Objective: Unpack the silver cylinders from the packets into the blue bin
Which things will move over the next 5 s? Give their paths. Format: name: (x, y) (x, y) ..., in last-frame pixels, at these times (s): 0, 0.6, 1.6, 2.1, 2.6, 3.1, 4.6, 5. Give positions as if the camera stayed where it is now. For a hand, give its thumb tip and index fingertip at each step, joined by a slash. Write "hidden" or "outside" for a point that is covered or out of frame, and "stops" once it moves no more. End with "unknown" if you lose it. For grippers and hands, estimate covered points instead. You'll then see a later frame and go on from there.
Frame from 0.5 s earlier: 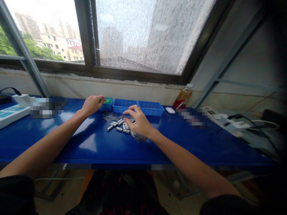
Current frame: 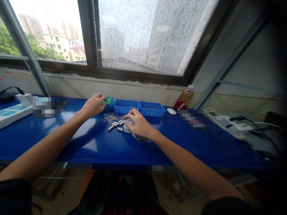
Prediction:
small clear packet: (109, 115) (115, 110) (130, 112) (157, 100) hidden hidden hidden hidden
small clear packet: hidden hidden hidden hidden (111, 117) (131, 111) hidden hidden
left hand: (107, 104)/(107, 102) (114, 106)/(113, 108) (126, 115)/(131, 115) (113, 119)/(113, 115) (111, 115)/(110, 114) (124, 112)/(127, 112) (108, 117)/(107, 116) (109, 115)/(109, 117)
right hand: (124, 122)/(123, 119) (125, 115)/(123, 119) (132, 107)/(129, 114) (157, 100)/(157, 99) (135, 115)/(134, 114) (134, 105)/(127, 115) (151, 103)/(152, 102) (124, 120)/(123, 117)

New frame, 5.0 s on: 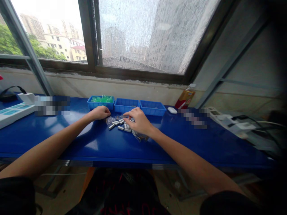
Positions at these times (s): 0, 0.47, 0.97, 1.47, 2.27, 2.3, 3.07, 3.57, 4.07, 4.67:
small clear packet: (110, 119) (112, 117) (128, 109) (127, 110) (158, 97) (158, 100) hidden hidden hidden hidden
small clear packet: hidden hidden hidden hidden (122, 117) (122, 117) (130, 111) (129, 107) (135, 108) hidden
left hand: (110, 114)/(110, 116) (111, 116)/(107, 119) (125, 109)/(126, 108) (126, 108)/(124, 112) (117, 119)/(119, 118) (117, 120)/(119, 118) (127, 111)/(130, 112) (125, 106)/(125, 114) (125, 115)/(128, 111) (122, 113)/(124, 113)
right hand: (125, 119)/(124, 116) (128, 117)/(127, 115) (127, 110)/(126, 115) (132, 113)/(127, 111) (158, 99)/(158, 100) (158, 101)/(158, 101) (131, 107)/(129, 114) (129, 113)/(127, 113) (137, 107)/(137, 111) (139, 106)/(139, 106)

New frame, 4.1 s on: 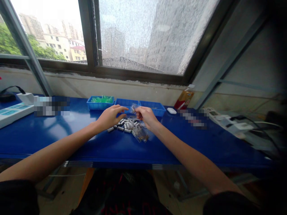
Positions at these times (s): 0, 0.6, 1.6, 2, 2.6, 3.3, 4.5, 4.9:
small clear packet: hidden (124, 115) (127, 110) (153, 96) hidden hidden hidden hidden
small clear packet: hidden hidden hidden (127, 118) (125, 116) (130, 109) hidden hidden
small clear packet: hidden hidden hidden hidden hidden hidden (127, 120) (130, 111)
left hand: (125, 115)/(127, 111) (121, 113)/(123, 113) (124, 111)/(125, 112) (121, 118)/(124, 114) (122, 118)/(123, 116) (127, 114)/(128, 114) (128, 122)/(126, 120) (126, 115)/(127, 115)
right hand: (136, 107)/(136, 111) (138, 106)/(139, 106) (130, 113)/(131, 108) (150, 98)/(148, 97) (128, 115)/(128, 115) (132, 110)/(131, 112) (146, 104)/(145, 103) (130, 109)/(130, 117)

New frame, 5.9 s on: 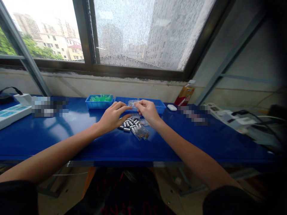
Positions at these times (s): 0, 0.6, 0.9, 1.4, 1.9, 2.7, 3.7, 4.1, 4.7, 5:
small clear packet: hidden (131, 116) (126, 113) (132, 110) (127, 106) (160, 90) hidden hidden hidden hidden
small clear packet: hidden hidden hidden hidden hidden (126, 115) (128, 105) (130, 104) (183, 85) hidden
small clear packet: hidden hidden hidden hidden hidden hidden hidden hidden (130, 116) (124, 109)
left hand: (129, 115)/(131, 109) (127, 115)/(129, 115) (123, 112)/(123, 111) (129, 109)/(131, 109) (125, 100)/(128, 110) (127, 118)/(127, 114) (128, 101)/(130, 112) (126, 106)/(126, 106) (126, 115)/(126, 115) (123, 105)/(122, 106)
right hand: (136, 102)/(137, 107) (137, 107)/(136, 108) (128, 114)/(128, 115) (130, 108)/(128, 113) (131, 109)/(130, 110) (158, 92)/(156, 91) (135, 107)/(131, 106) (134, 104)/(130, 110) (176, 87)/(173, 89) (149, 101)/(151, 103)

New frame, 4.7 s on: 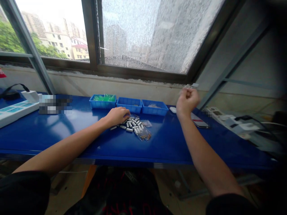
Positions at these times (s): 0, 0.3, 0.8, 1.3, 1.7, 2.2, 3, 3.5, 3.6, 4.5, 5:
small clear packet: (132, 117) (128, 110) (135, 106) (133, 106) (138, 109) (186, 83) hidden hidden hidden hidden hidden
small clear packet: hidden hidden hidden hidden hidden (137, 121) (136, 107) (135, 109) (137, 110) hidden hidden
left hand: (129, 116)/(129, 115) (126, 105)/(126, 106) (134, 110)/(135, 111) (131, 104)/(130, 109) (136, 114)/(137, 112) (139, 121)/(138, 121) (134, 107)/(135, 115) (131, 109)/(133, 110) (133, 112)/(136, 112) (129, 118)/(139, 119) (135, 123)/(140, 122)
right hand: (180, 90)/(176, 92) (152, 102)/(154, 105) (139, 106)/(139, 110) (134, 111)/(132, 112) (141, 105)/(141, 109) (179, 89)/(177, 90) (140, 107)/(138, 108) (136, 107)/(133, 114) (136, 107)/(133, 115) (146, 125)/(142, 120) (146, 120)/(140, 115)

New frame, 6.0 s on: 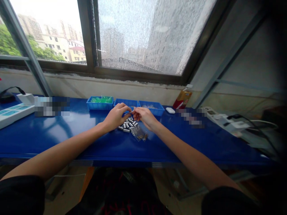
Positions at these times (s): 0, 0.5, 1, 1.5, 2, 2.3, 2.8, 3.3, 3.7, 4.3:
blue plastic bin: (152, 108) (152, 108) (152, 108) (152, 108) (152, 108) (146, 104) (152, 108) (152, 107) (151, 108) (152, 105)
small clear packet: (132, 112) (130, 112) (133, 109) (146, 107) hidden hidden hidden hidden hidden hidden
small clear packet: hidden hidden hidden (139, 132) (140, 133) (136, 120) (130, 114) (124, 115) (126, 109) (131, 106)
left hand: (130, 114)/(131, 112) (128, 105)/(130, 116) (129, 111)/(131, 111) (136, 133)/(132, 129) (138, 134)/(137, 129) (132, 122)/(132, 122) (126, 114)/(130, 115) (121, 113)/(123, 115) (121, 111)/(126, 112) (125, 115)/(129, 111)
right hand: (134, 107)/(133, 114) (133, 114)/(131, 116) (133, 109)/(133, 110) (149, 105)/(149, 105) (162, 96)/(162, 98) (152, 106)/(152, 107) (156, 118)/(153, 115) (164, 97)/(161, 98) (159, 94)/(154, 100) (131, 103)/(130, 107)

